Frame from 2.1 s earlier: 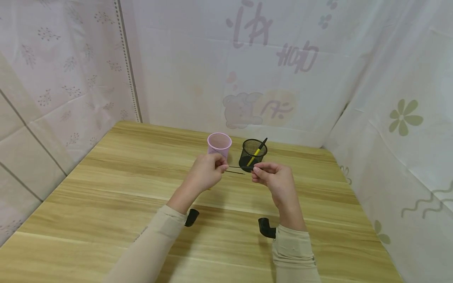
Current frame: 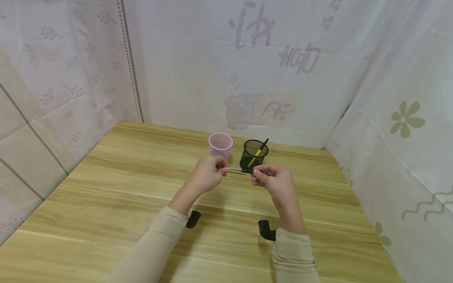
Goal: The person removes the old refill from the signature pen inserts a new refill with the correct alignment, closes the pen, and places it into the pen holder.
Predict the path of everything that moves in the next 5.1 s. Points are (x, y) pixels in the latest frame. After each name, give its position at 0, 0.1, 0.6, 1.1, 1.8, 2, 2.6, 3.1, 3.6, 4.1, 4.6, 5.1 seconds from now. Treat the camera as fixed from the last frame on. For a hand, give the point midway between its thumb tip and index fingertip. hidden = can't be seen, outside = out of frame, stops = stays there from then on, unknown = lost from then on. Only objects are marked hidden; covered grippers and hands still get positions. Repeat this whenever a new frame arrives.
yellow pen barrel: (208, 188) (208, 188) (208, 188) (208, 188) (203, 185) (205, 182) (211, 168) (217, 164) (224, 166) (229, 168) stops
left hand: (236, 171) (236, 171) (235, 167) (216, 176) (205, 186) (207, 184) (212, 171) (219, 164) (226, 166) (231, 166) stops

